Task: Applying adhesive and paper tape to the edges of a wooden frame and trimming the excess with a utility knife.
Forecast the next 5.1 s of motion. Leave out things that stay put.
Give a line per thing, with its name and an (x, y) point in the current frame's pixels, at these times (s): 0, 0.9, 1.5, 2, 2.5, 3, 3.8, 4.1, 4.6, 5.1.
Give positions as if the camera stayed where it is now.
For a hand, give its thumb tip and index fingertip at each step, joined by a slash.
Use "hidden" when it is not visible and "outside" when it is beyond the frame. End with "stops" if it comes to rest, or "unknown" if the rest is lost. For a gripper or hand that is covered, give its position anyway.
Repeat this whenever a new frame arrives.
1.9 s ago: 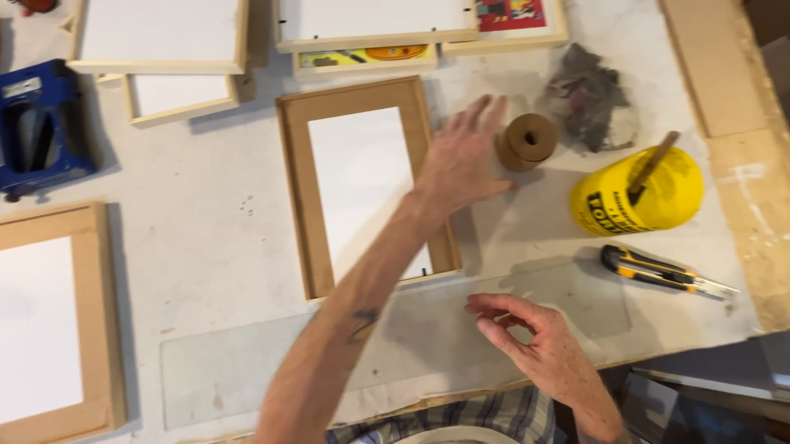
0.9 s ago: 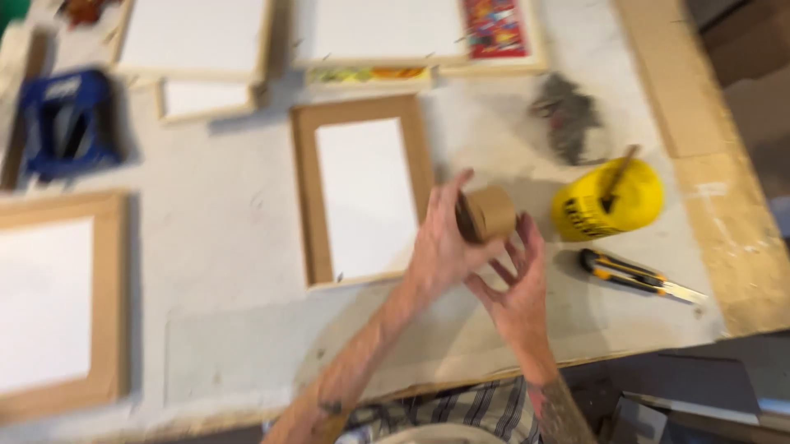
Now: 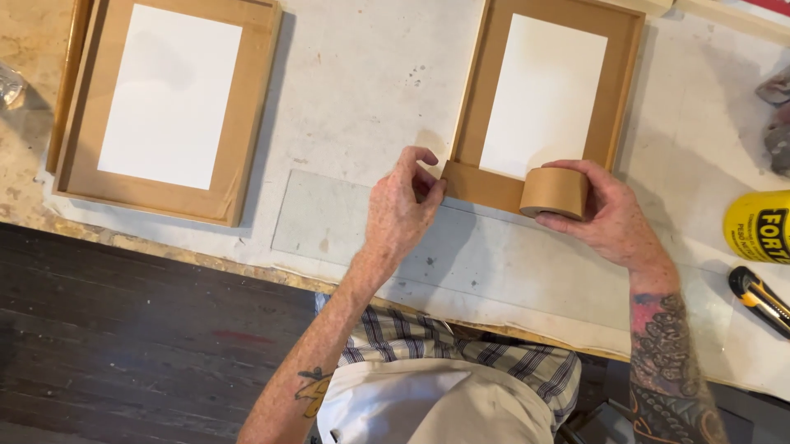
brown paper tape roll: (554, 194) (562, 192) (562, 193) (563, 194) (575, 196) (658, 218) (633, 223) (645, 219) (670, 224) (684, 218)
left hand: (440, 184)/(436, 168) (446, 193)/(446, 184) (445, 188)/(443, 186) (445, 189)/(449, 183) (449, 192)/(453, 185) (457, 192)/(460, 184) (453, 192)/(456, 184) (448, 183)/(442, 178) (565, 209)/(574, 199) (583, 290)/(582, 278)
right hand: (542, 223)/(549, 169) (549, 222)/(558, 168) (548, 223)/(557, 170) (548, 224)/(558, 170) (564, 229)/(572, 176) (641, 249)/(656, 200) (618, 246)/(630, 201) (622, 245)/(642, 195) (654, 243)/(682, 195) (680, 228)/(705, 186)

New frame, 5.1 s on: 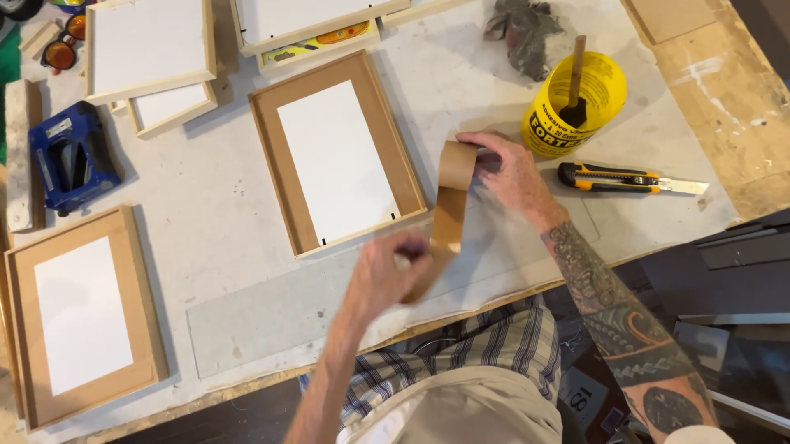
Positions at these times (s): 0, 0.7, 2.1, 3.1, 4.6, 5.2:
black and orange utility knife: (623, 180) (623, 180) (623, 180) (623, 180) (564, 185) (556, 189)
left hand: (431, 263)/(431, 253) (464, 211)/(449, 186) (457, 206)/(457, 200) (454, 235)/(453, 223) (475, 215)/(460, 193) (485, 221)/(471, 204)
right hand: (471, 171)/(455, 135) (474, 207)/(472, 190) (471, 212)/(475, 197) (599, 199)/(600, 167) (528, 195)/(532, 188) (523, 193)/(531, 188)

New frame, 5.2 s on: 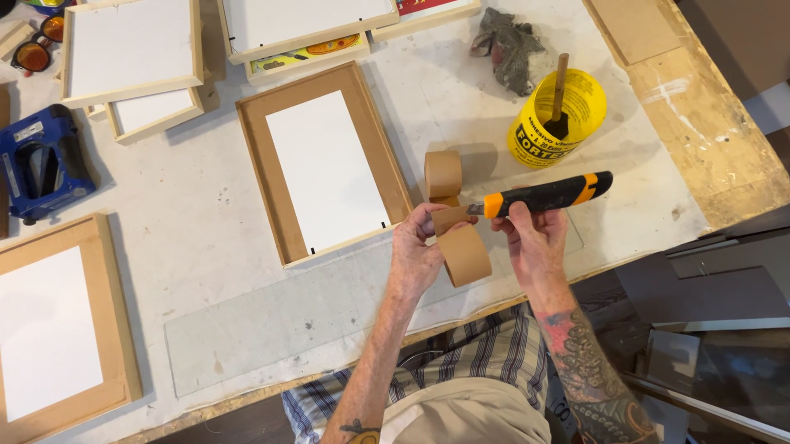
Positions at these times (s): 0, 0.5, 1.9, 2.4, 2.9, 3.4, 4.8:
brown paper tape roll: (443, 174) (443, 174) (431, 139) stops
brown paper tape strip: (463, 250) (439, 237) (352, 393) (357, 352) (379, 291) (396, 304) (402, 290)
black and orange utility knife: (541, 197) (665, 174) (617, 184) stops
left hand: (474, 228)/(460, 211) (442, 197)/(446, 177) (332, 318)/(345, 309) (328, 299)/(351, 288) (317, 284)/(314, 266) (341, 278)/(346, 268) (315, 294)/(318, 289)
right hand: (510, 201)/(517, 196) (655, 173)/(653, 178) (434, 132)/(445, 131) (424, 149)/(435, 101) (372, 291)/(356, 267) (393, 321)/(394, 305) (478, 305)/(476, 280)

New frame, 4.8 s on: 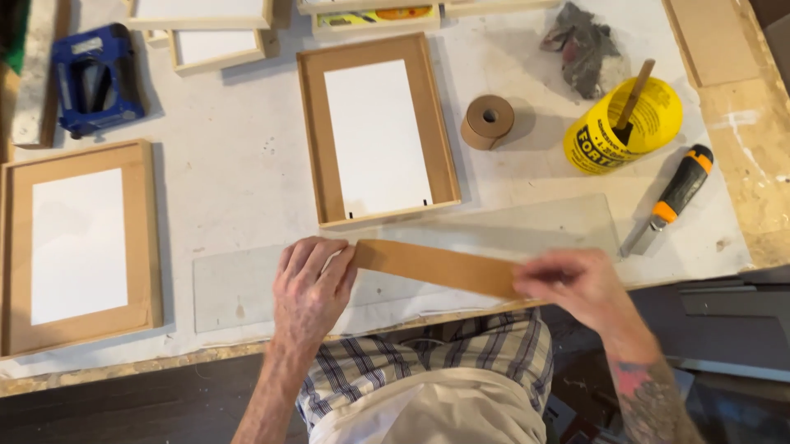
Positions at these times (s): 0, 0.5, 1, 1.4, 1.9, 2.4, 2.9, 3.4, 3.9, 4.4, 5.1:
brown paper tape strip: (437, 266) (408, 268) (408, 268) (408, 268) (408, 268) (408, 268) (374, 280) (383, 274) (396, 269) (400, 271) (411, 269)
foam brush with wooden handle: (632, 102) (632, 102) (642, 108) (677, 120) (665, 121) (746, 116) (418, 270) (426, 267) (455, 263) (527, 260) (547, 240)
yellow adhesive container: (622, 126) (622, 126) (617, 138) (629, 148) (625, 145) (616, 123) stops
left hand: (349, 254)/(353, 250) (444, 279)/(442, 241) (621, 174)/(610, 93) (620, 184)/(628, 106) (619, 179)/(625, 103) (604, 175)/(564, 111) (352, 294)/(354, 289) (351, 286)/(348, 286) (350, 285)/(347, 283) (347, 288)/(346, 286) (354, 290)/(356, 275)
right hand: (511, 295)/(513, 270) (520, 236)/(524, 213) (623, 101)/(648, 124) (672, 108)/(684, 123) (657, 119)/(673, 126) outside/(783, 110) (416, 269)/(424, 256) (423, 272)/(430, 263) (452, 265)/(460, 254) (519, 260)/(529, 253) (542, 239)/(549, 233)

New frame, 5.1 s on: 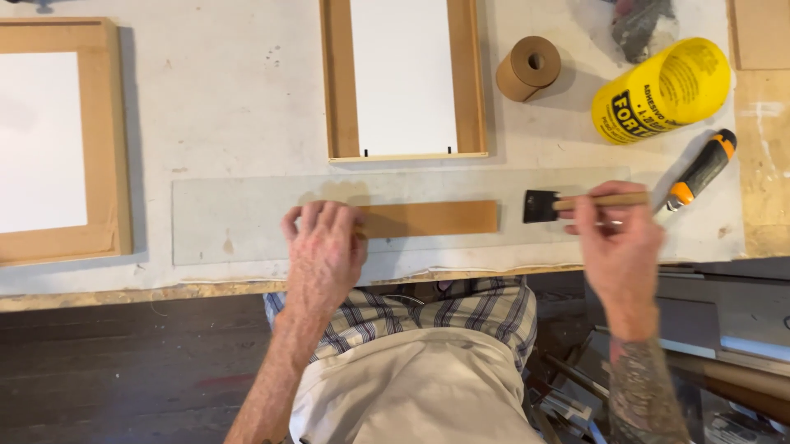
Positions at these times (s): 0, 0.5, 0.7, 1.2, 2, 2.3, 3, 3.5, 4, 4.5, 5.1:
brown paper tape strip: (417, 220) (402, 219) (405, 221) (413, 226) (437, 224) (442, 220) (402, 199) (402, 146) stops
foam brush with wooden handle: (580, 202) (372, 214) (313, 223) (324, 225) (700, 72) (679, 75) stops
left hand: (355, 235)/(360, 219) (481, 268)/(450, 253) (480, 268)/(447, 264) (480, 274)/(450, 245) (444, 232)/(457, 224) (441, 231)/(451, 225) (368, 220)/(326, 191) (336, 159)/(319, 119) (332, 157)/(324, 115) stops
right hand: (575, 200)/(583, 195) (367, 224)/(382, 211) (303, 227)/(318, 219) (313, 227)/(326, 219) (685, 59)/(707, 68) (550, 250)/(551, 199) (460, 221)/(457, 209) (473, 143)/(480, 136) (471, 144)/(475, 137) (471, 150)/(476, 136) (473, 156)/(478, 134)

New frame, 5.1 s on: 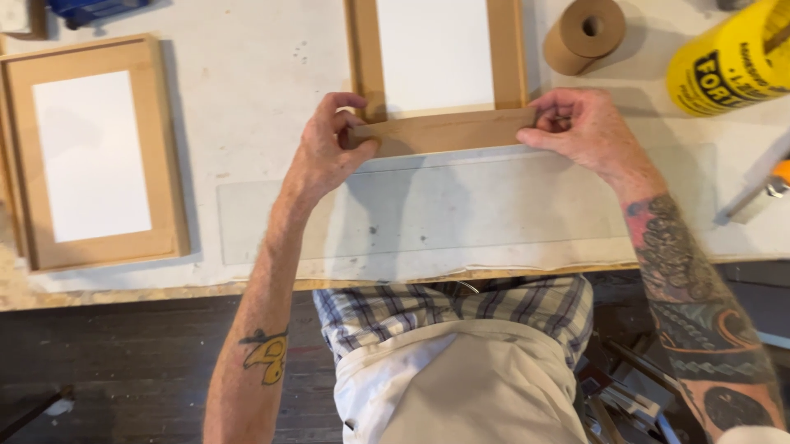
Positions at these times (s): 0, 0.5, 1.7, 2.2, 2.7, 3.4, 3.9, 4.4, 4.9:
left hand: (371, 147)/(362, 108) (369, 149)/(368, 109) (360, 160)/(354, 157) (397, 161)/(397, 162) (401, 150)/(400, 163) (405, 149)/(404, 165) (364, 161)/(363, 167) (423, 167)/(429, 159) (427, 172)/(425, 151)
right hand: (521, 141)/(528, 115) (522, 137)/(527, 111) (530, 145)/(535, 144) (456, 160)/(454, 151) (439, 153)/(435, 150) (432, 151)/(427, 150) (504, 149)/(504, 149) (456, 163)/(440, 155) (459, 172)/(448, 160)

